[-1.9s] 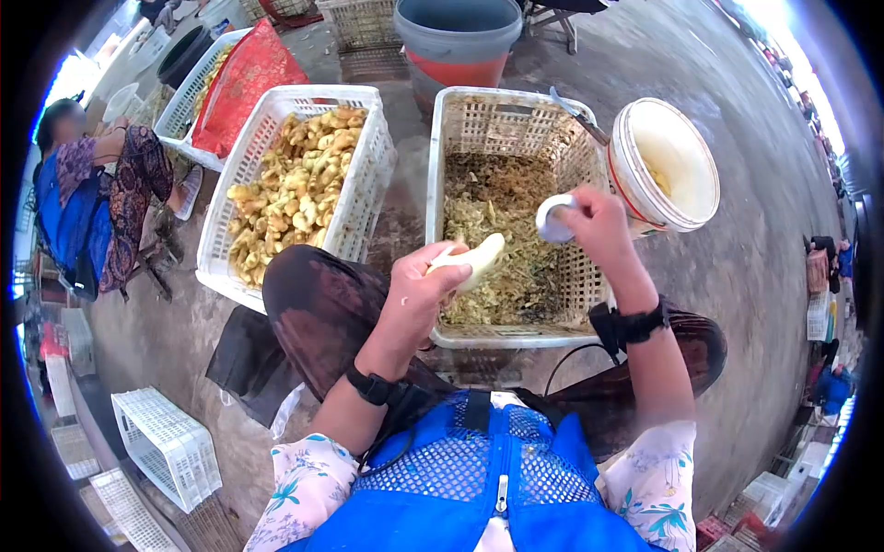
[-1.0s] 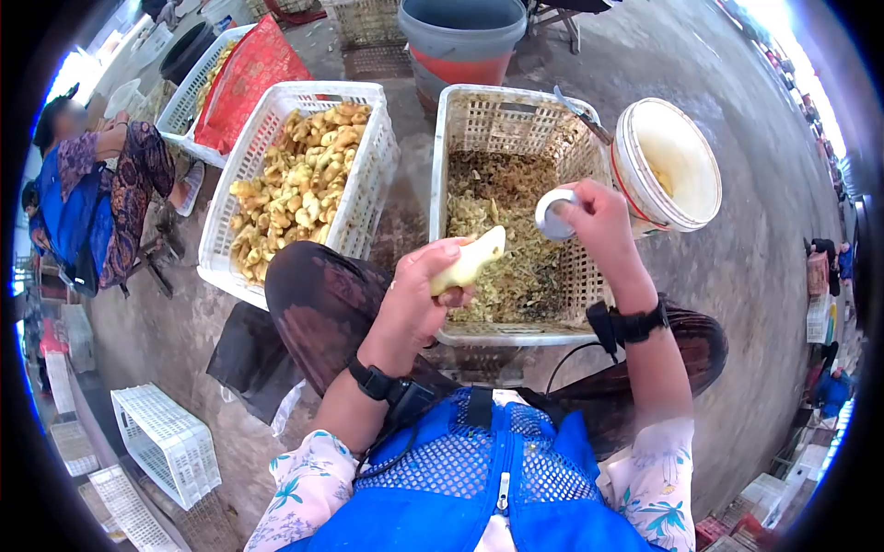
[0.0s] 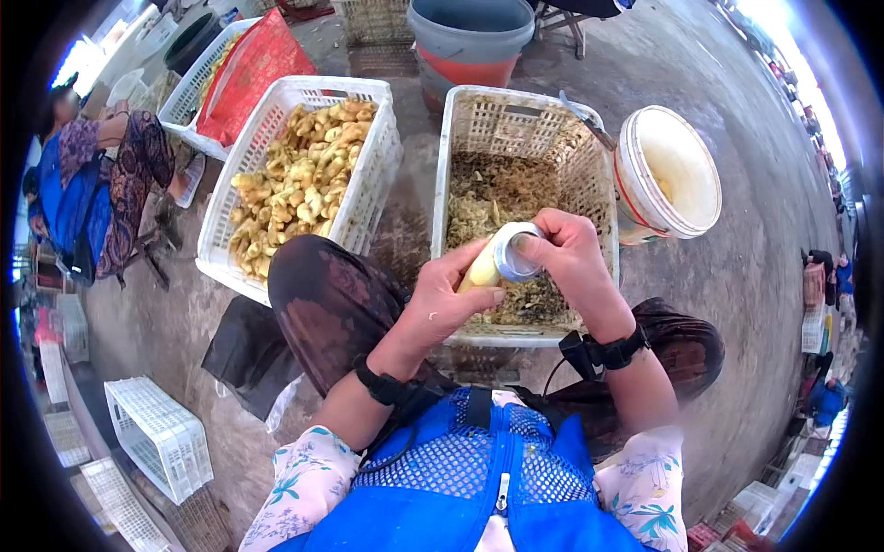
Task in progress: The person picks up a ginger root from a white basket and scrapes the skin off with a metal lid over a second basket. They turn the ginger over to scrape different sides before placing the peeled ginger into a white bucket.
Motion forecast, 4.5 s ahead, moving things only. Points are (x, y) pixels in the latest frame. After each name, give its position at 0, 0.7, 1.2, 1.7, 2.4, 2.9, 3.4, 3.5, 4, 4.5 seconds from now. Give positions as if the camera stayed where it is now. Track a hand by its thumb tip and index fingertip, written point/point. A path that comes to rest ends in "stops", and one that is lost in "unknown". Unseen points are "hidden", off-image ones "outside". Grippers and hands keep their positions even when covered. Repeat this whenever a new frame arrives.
round metal lid: (518, 251) (523, 264) (536, 235) (560, 219) (536, 264) (554, 268) (542, 267) (546, 258) (573, 229) (535, 268)
tapered ginger root: (485, 266) (489, 285) (493, 271) (491, 262) (494, 282) (507, 278) (502, 276) (502, 276) (502, 279) (490, 280)
left hand: (502, 290)/(503, 242) (497, 298)/(496, 263) (498, 297)/(500, 263) (490, 287)/(499, 248) (507, 310)/(500, 244) (498, 290)/(506, 255) (502, 298)/(500, 266) (501, 299)/(502, 269) (496, 306)/(494, 276) (506, 305)/(507, 282)
right hand: (519, 241)/(528, 248) (526, 252)/(523, 242) (536, 227)/(540, 228) (557, 207)/(567, 213) (536, 257)/(528, 246) (548, 262)/(550, 252) (550, 255)/(544, 245) (551, 245)/(554, 243) (572, 216)/(585, 227) (532, 263)/(536, 250)

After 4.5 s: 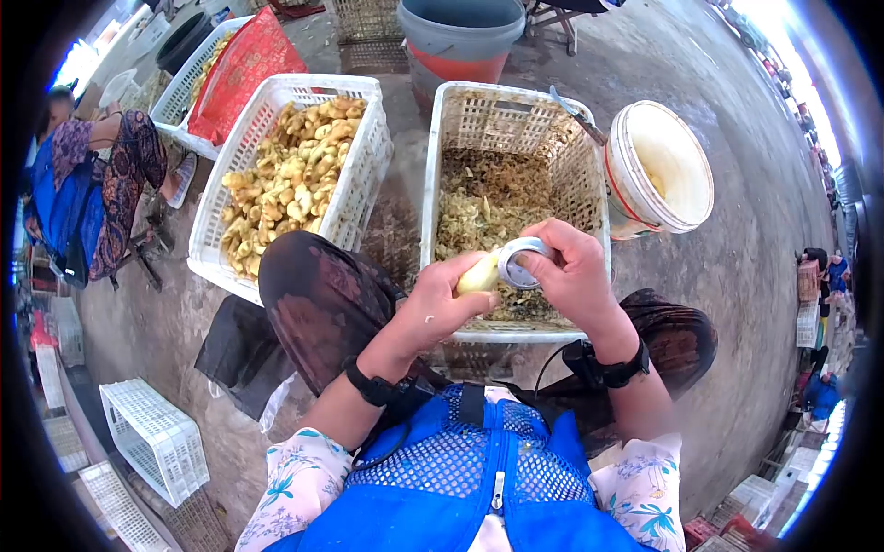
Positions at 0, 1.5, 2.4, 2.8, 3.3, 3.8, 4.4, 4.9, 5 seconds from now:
round metal lid: (524, 262) (516, 274) (523, 260) (526, 253) (518, 246) (531, 238) (514, 248) (494, 261) (495, 264)
tapered ginger root: (479, 275) (482, 293) (493, 284) (491, 280) (483, 272) (470, 266) (469, 278) (461, 287) (462, 290)
left hand: (495, 300)/(496, 277) (497, 314)/(501, 295) (484, 301)/(489, 272) (489, 292)/(488, 269) (496, 298)/(496, 265) (464, 249)/(486, 239) (467, 248)/(487, 244) (464, 248)/(487, 247) (466, 255)/(488, 252)
right hand: (520, 257)/(525, 244) (515, 267)/(526, 262) (521, 252)/(530, 246) (525, 244)/(537, 246) (521, 233)/(531, 230) (529, 229)/(532, 222) (525, 230)/(527, 220) (493, 255)/(504, 244) (493, 257)/(500, 243)

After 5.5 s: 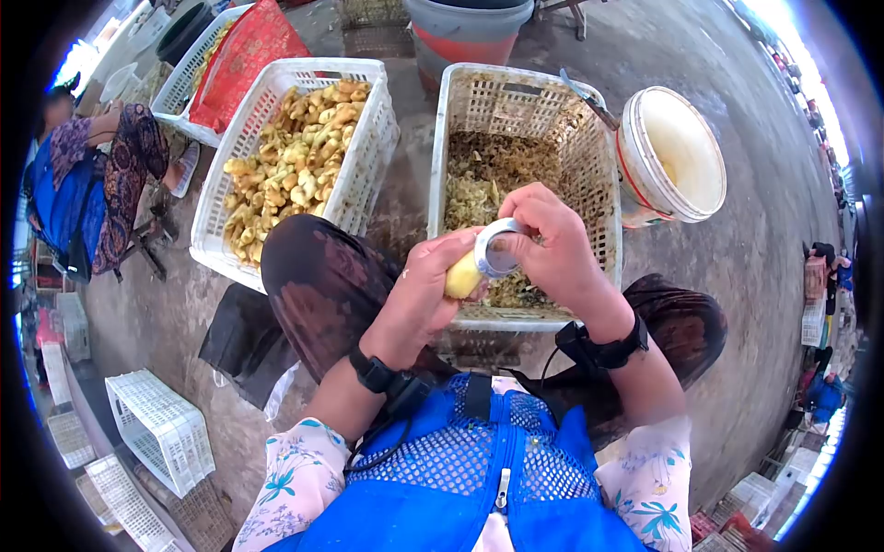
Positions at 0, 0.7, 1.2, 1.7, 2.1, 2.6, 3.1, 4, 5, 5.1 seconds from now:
round metal lid: (500, 247) (554, 196) (511, 231) (506, 229) (503, 232) (512, 228) (557, 185) (560, 211) (575, 282) (564, 283)
tapered ginger root: (466, 272) (474, 258) (474, 267) (470, 265) (470, 264) (467, 262) (477, 265) (496, 253) (731, 175) hidden
left hand: (469, 235)/(493, 233) (466, 234)/(490, 233) (470, 234)/(492, 236) (465, 236)/(484, 235) (463, 232)/(485, 232) (458, 230)/(490, 238) (467, 245)/(501, 248) (490, 228)/(511, 238) (676, 126)/(669, 129) (512, 58)/(523, 67)
right hand: (505, 241)/(510, 230) (554, 191)/(561, 183) (513, 220)/(520, 208) (505, 221)/(513, 212) (505, 224)/(507, 214) (511, 220)/(515, 209) (555, 179)/(562, 172) (562, 203)/(566, 195) (575, 274)/(585, 274) (567, 276)/(581, 276)

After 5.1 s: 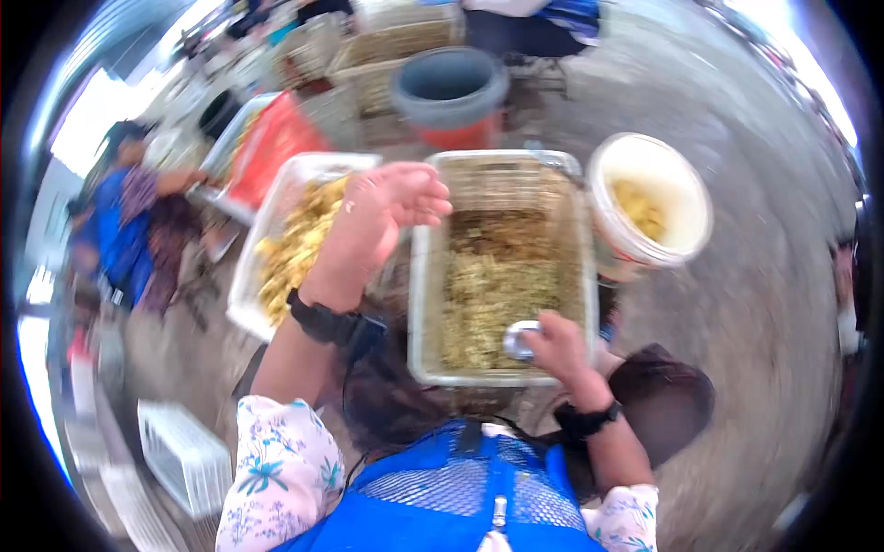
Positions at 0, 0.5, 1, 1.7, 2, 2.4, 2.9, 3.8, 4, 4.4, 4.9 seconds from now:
round metal lid: (522, 339) (518, 297) (487, 315) (501, 323) (499, 326) (491, 324) (493, 327) (489, 321) (497, 324) (499, 324) (477, 332)
slender ginger root: hidden hidden hidden hidden hidden hidden hidden hidden hidden (353, 209) (309, 295)
left hand: (416, 174)/(433, 175) (251, 303)/(257, 303) (318, 263)/(314, 260) (345, 205)/(345, 204) (349, 208)/(347, 206) (353, 208)/(352, 201) (347, 194)/(346, 194) (369, 202)/(361, 200) (374, 208)/(368, 204) (354, 217)/(346, 222) (313, 302)/(307, 299)
right hand: (524, 334)/(538, 333) (524, 290)/(526, 290) (485, 313)/(488, 309) (499, 322)/(505, 318) (496, 325)/(502, 320) (489, 323)/(494, 318) (491, 323)/(496, 319) (484, 321)/(488, 316) (492, 324)/(496, 319) (495, 323)/(500, 318) (477, 328)/(479, 326)

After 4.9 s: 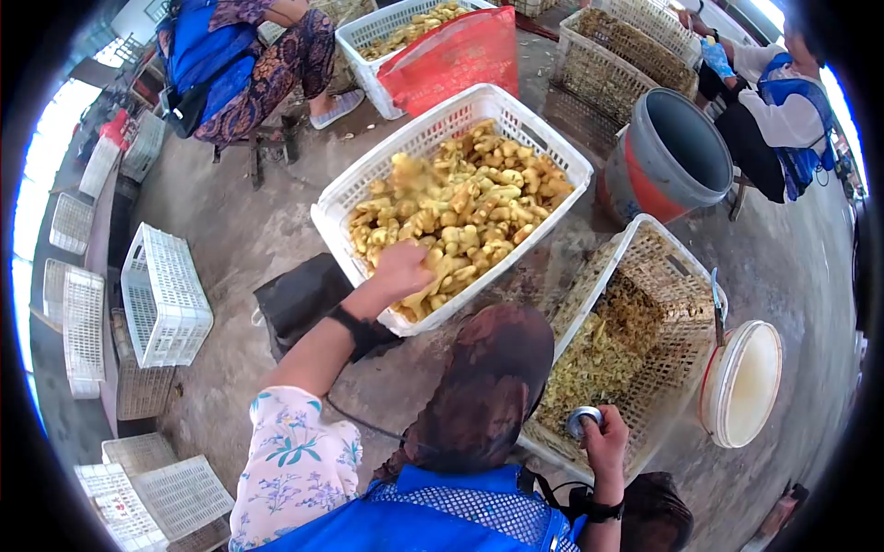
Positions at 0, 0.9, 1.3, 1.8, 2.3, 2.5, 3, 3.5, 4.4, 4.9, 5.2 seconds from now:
round metal lid: (583, 422) (643, 464) (658, 431) (666, 416) (663, 418) (626, 438) (645, 417) (606, 434) (641, 420) (632, 421) (600, 432)
slender ginger root: (430, 261) (635, 419) (617, 426) (605, 427) (603, 428) (601, 409) (598, 414) (594, 402) (590, 414) (589, 418) (588, 409)
left hand: (431, 273)/(422, 261) (656, 388)/(662, 400) (638, 405)/(630, 422) (626, 406)/(622, 421) (622, 406)/(623, 418) (616, 385)/(624, 399) (613, 395)/(616, 407) (609, 378)/(615, 387) (607, 394)/(611, 404) (605, 400)/(604, 414) (605, 390)/(608, 399)
right hand: (585, 420)/(588, 419) (643, 462)/(657, 464) (654, 428)/(664, 419) (668, 416)/(672, 413) (664, 414)/(666, 422) (629, 435)/(638, 440) (647, 413)/(651, 419) (601, 435)/(615, 428) (641, 417)/(647, 417) (633, 416)/(639, 415) (602, 432)/(616, 434)

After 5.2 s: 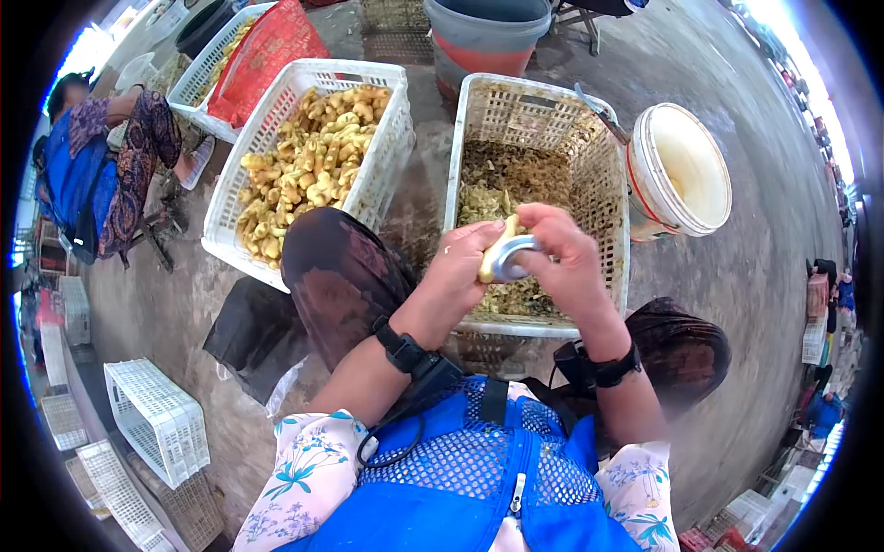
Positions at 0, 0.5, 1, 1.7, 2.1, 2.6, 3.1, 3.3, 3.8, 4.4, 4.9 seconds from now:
round metal lid: (515, 258) (513, 267) (536, 251) (577, 224) (562, 235) (529, 256) (579, 210) (534, 245) (582, 200) (571, 213) (549, 241)
slender ginger root: (496, 248) (494, 253) (498, 260) (518, 266) (515, 265) (498, 254) (499, 255) (501, 270) (505, 262) (498, 255) (503, 262)
left hand: (497, 220)/(510, 228) (499, 215)/(514, 224) (503, 228)/(519, 243) (525, 287)/(538, 256) (520, 285)/(529, 250) (491, 226)/(514, 238) (497, 230)/(511, 247) (504, 236)/(517, 253) (504, 233)/(519, 252) (498, 229)/(514, 244) (506, 232)/(527, 244)
right hand: (517, 258)/(534, 251) (517, 260)/(523, 252) (539, 240)/(538, 227) (576, 220)/(585, 218) (561, 233)/(562, 224) (532, 251)/(538, 238) (574, 208)/(573, 203) (535, 238)/(533, 225) (576, 202)/(578, 193) (570, 216)/(574, 208) (553, 227)/(559, 223)

